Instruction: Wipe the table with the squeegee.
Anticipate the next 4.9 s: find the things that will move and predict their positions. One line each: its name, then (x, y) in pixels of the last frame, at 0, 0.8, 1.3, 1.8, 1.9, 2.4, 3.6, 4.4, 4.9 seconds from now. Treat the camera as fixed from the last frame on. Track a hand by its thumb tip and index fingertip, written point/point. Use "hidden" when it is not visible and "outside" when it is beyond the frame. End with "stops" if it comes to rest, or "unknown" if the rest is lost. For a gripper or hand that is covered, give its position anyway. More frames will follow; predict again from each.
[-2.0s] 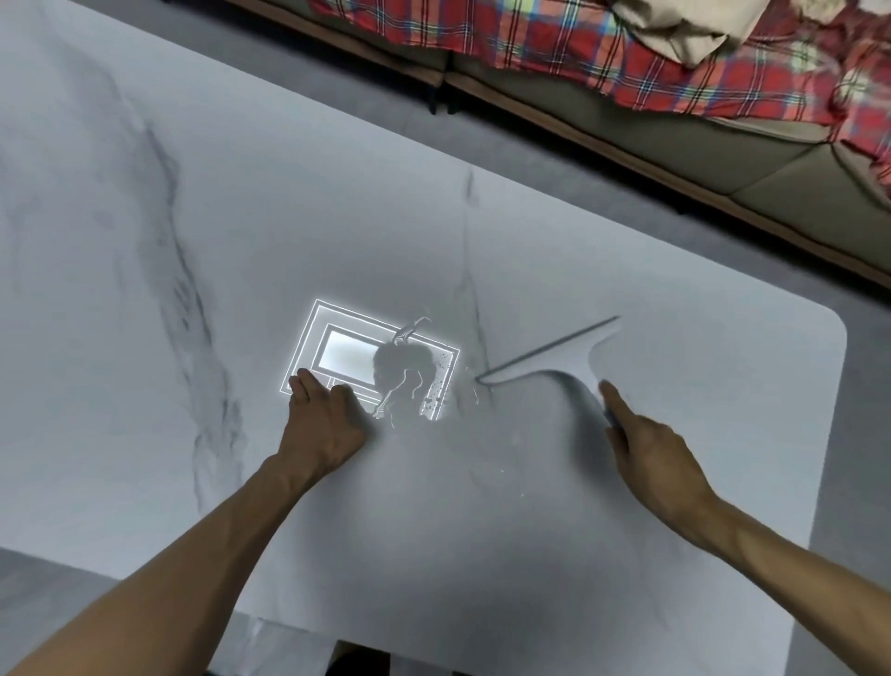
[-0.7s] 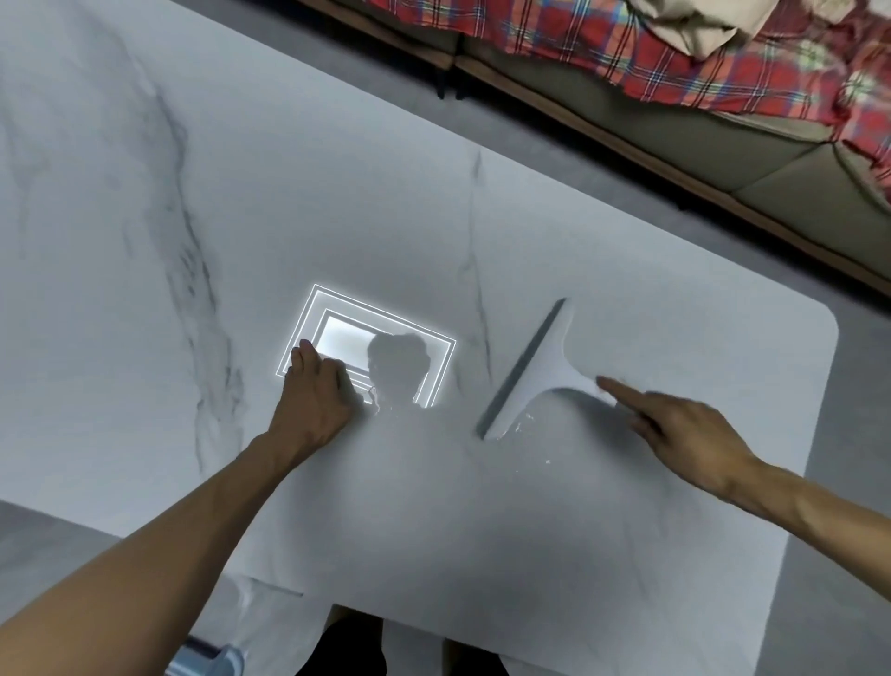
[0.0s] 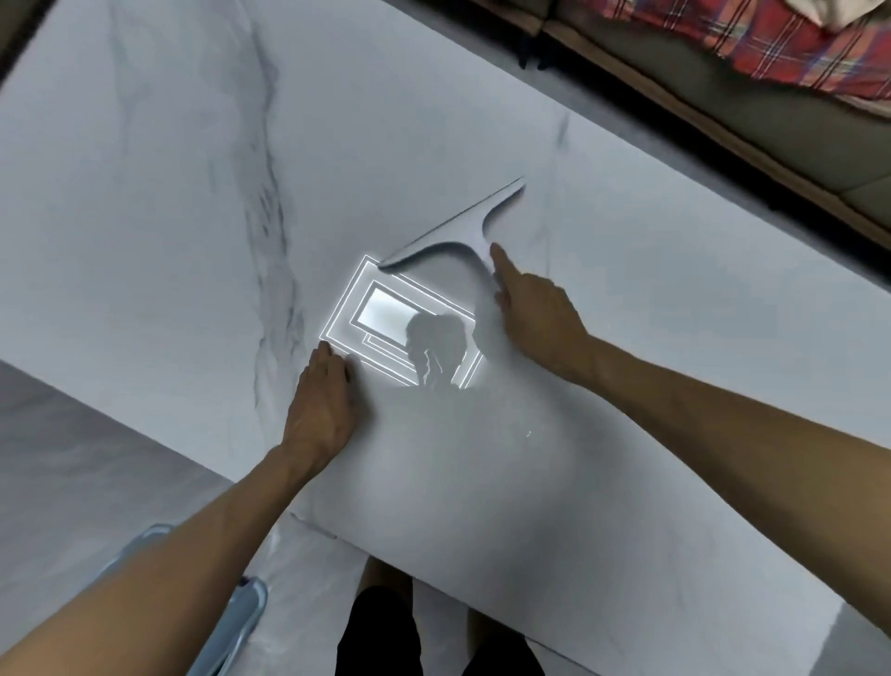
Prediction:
white squeegee: (471, 233) (575, 441) (520, 479) (612, 523) (507, 541) (400, 486) (495, 630) (596, 652) (675, 633)
left hand: (333, 398)/(343, 388) (383, 446)/(391, 438) (385, 482)/(391, 481) (394, 491)/(395, 493) (358, 498)/(366, 496) (320, 521)/(327, 501) (426, 584)/(435, 548) (487, 592)/(495, 566) (498, 605)/(505, 577)
right hand: (505, 306)/(498, 256) (643, 477)/(609, 435) (592, 497)/(555, 465) (674, 565)/(644, 517) (578, 566)/(552, 520) (466, 494)/(446, 466) (560, 650)/(536, 621) (657, 671)/(626, 638) (747, 655)/(714, 622)

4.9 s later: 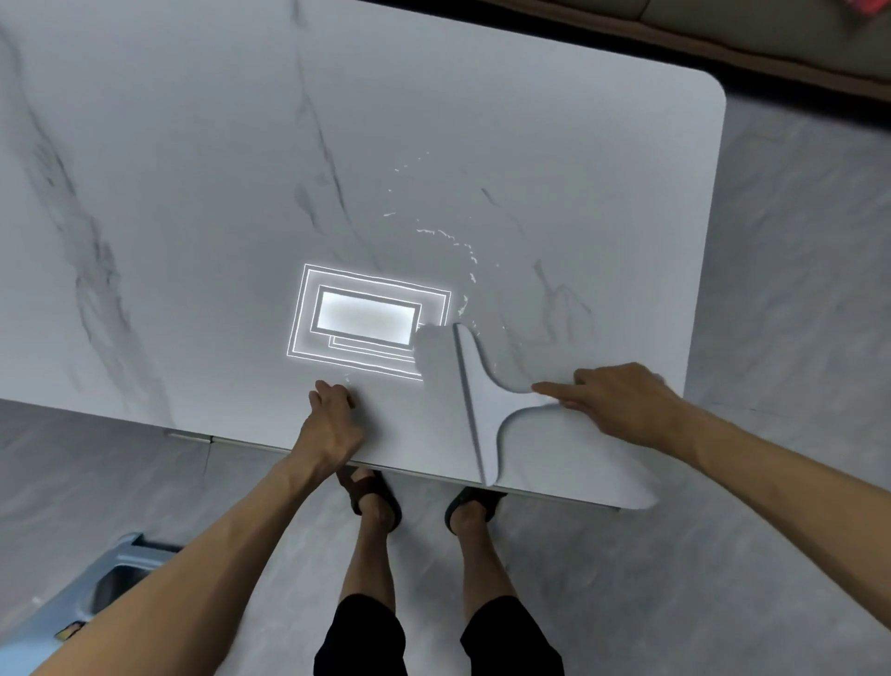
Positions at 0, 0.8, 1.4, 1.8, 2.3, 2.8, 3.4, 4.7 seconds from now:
white squeegee: (505, 401) (348, 435) (539, 286) (477, 8) (439, 38) (552, 166) (419, 55) (467, 122)
left hand: (341, 430)/(349, 408) (270, 435)/(274, 416) (343, 349)/(347, 350) (334, 232)/(333, 228) (337, 229)/(338, 233) (346, 227)/(339, 236) (330, 273)/(340, 270) (369, 270)/(371, 264)
right hand: (570, 396)/(534, 378) (408, 407)/(367, 406) (607, 297)/(581, 277) (499, 61)/(491, 50) (475, 92)/(475, 61) (603, 207)/(592, 169) (443, 111)/(443, 69) (520, 176)/(509, 136)

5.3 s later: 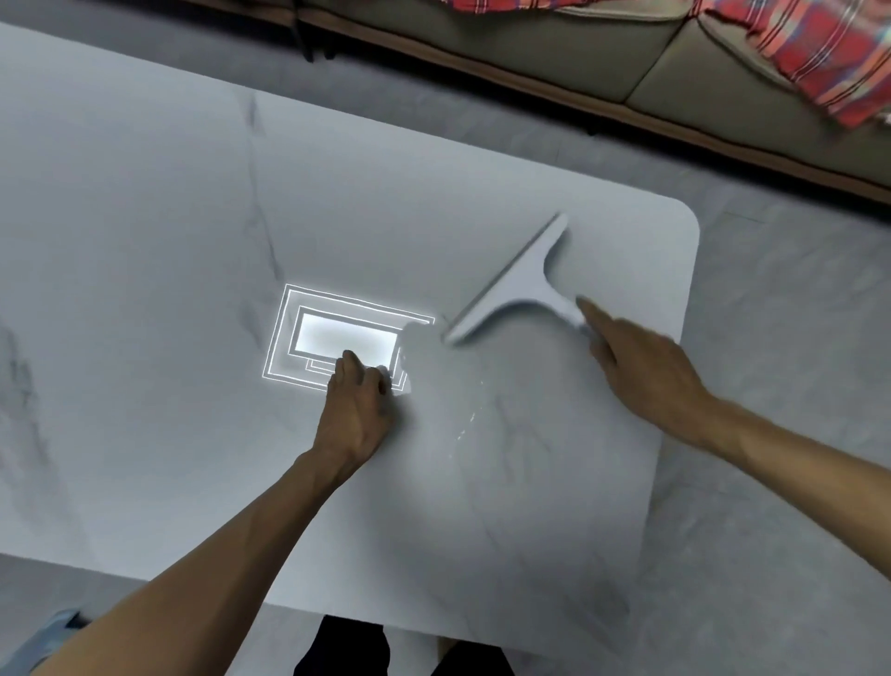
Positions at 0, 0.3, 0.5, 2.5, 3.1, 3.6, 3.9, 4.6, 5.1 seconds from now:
white squeegee: (536, 289) (566, 206) (567, 295) (628, 420) (572, 317) (588, 486) (629, 422) (606, 532) (461, 451)
left hand: (366, 406)/(376, 395) (397, 395)/(399, 386) (393, 404)/(396, 393) (435, 427)/(426, 412) (383, 486)/(376, 467) (374, 557)/(370, 541) (367, 564)/(360, 534) (365, 568)/(364, 544) (357, 594)/(355, 579)
right hand: (593, 327)/(586, 281) (581, 261)/(583, 218) (601, 356)/(601, 310) (622, 491)/(638, 437) (558, 376)/(583, 324) (628, 568)/(623, 506) (631, 472)/(632, 425) (607, 577)/(621, 529) (487, 511)/(488, 456)

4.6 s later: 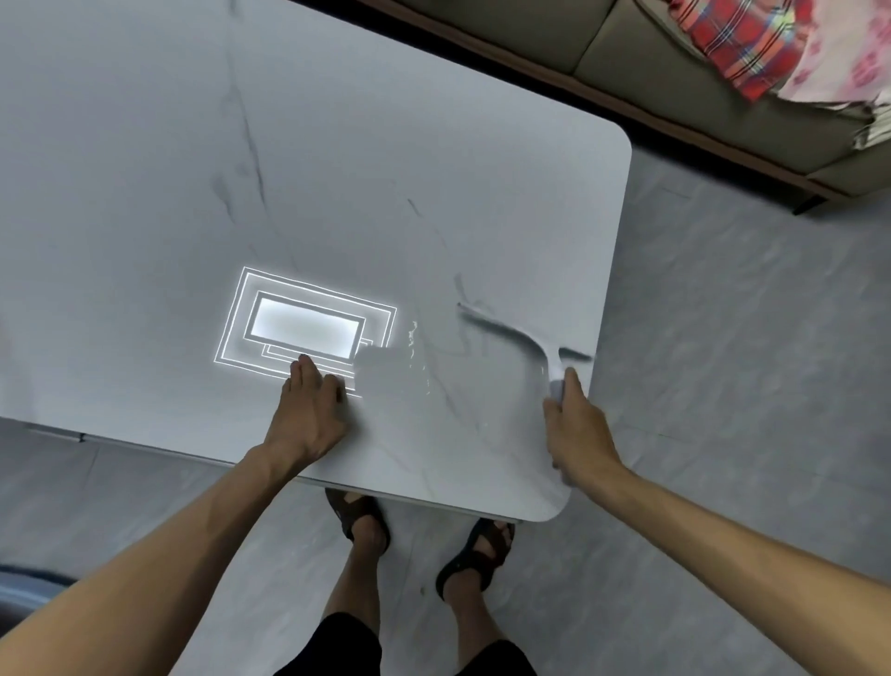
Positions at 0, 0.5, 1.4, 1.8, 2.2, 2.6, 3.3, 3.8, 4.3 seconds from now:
white squeegee: (551, 353) (425, 288) (492, 395) (404, 483) (558, 438) (500, 508) (630, 435) (587, 473) (526, 457)
left hand: (329, 414)/(328, 397) (321, 439)/(319, 425) (360, 471)/(362, 464) (349, 515)/(351, 497) (399, 501)/(400, 490) (425, 504)/(428, 498) (470, 507)/(459, 481) (445, 488)/(442, 476) (449, 499)/(449, 478)
right hand: (552, 385)/(564, 354) (448, 345)/(449, 298) (550, 424)/(524, 392) (495, 464)/(437, 456) (624, 447)/(593, 422) (552, 493)/(522, 477) (679, 422)/(648, 410) (626, 449)/(593, 445) (565, 426)/(537, 423)

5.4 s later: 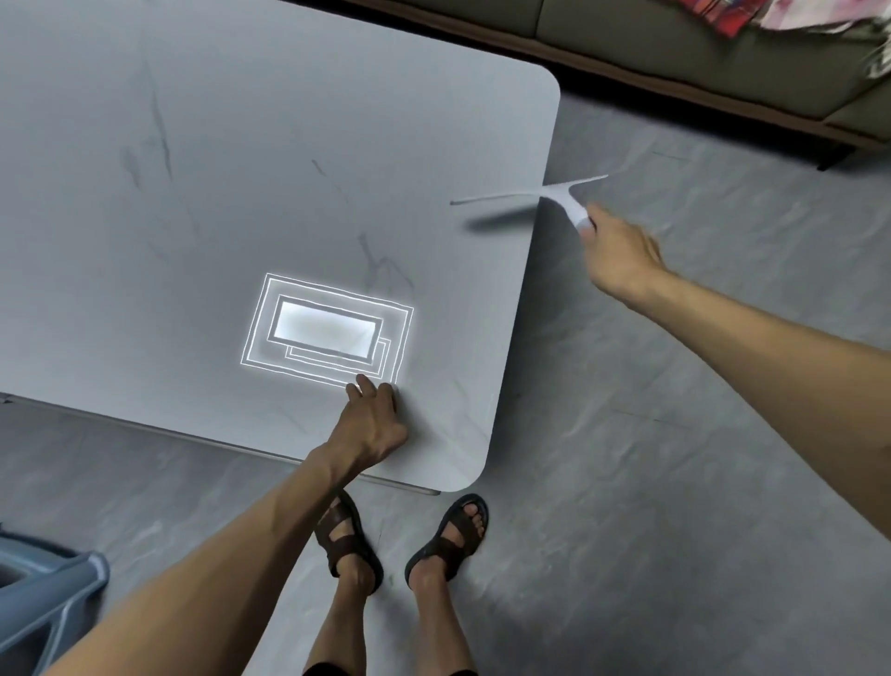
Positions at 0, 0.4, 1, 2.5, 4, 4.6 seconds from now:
white squeegee: (561, 197) (525, 254) (558, 386) (502, 263) (529, 399) (635, 385)
left hand: (386, 429)/(381, 407) (385, 429)/(380, 408) (357, 434)/(360, 435) (415, 505)/(405, 493) (440, 517)/(434, 514) (441, 589)/(447, 577)
right hand: (584, 230)/(577, 227) (540, 307)/(541, 268) (602, 420)/(578, 388) (509, 300)/(508, 267) (581, 368)/(550, 365) (696, 391)/(695, 406)

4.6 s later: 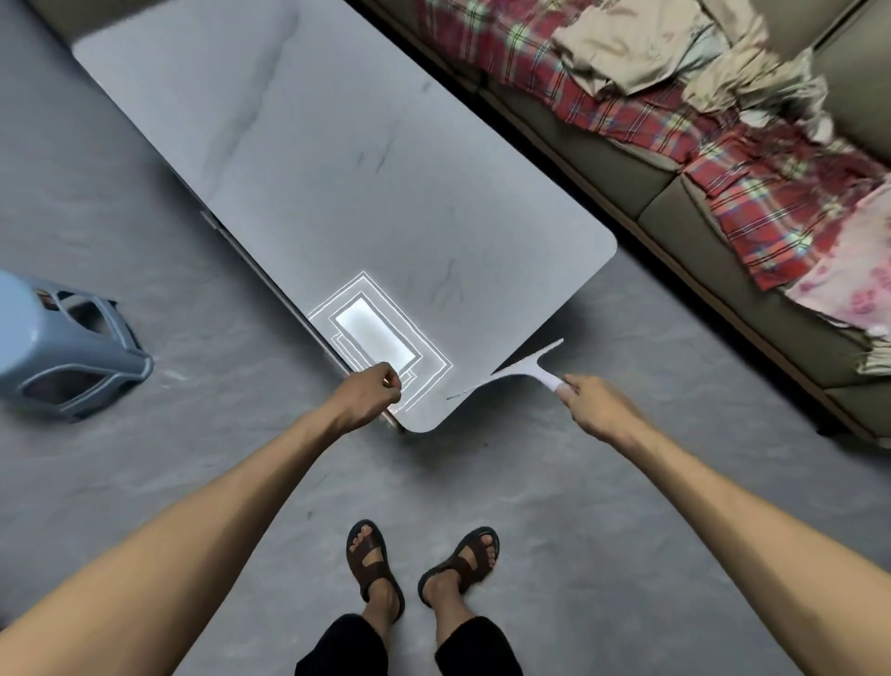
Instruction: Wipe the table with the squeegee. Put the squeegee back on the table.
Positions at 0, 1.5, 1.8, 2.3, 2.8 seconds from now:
white squeegee: (530, 367) outside outside outside outside
left hand: (390, 393)/(395, 393) outside outside outside outside
right hand: (555, 381)/(554, 396) outside outside outside outside

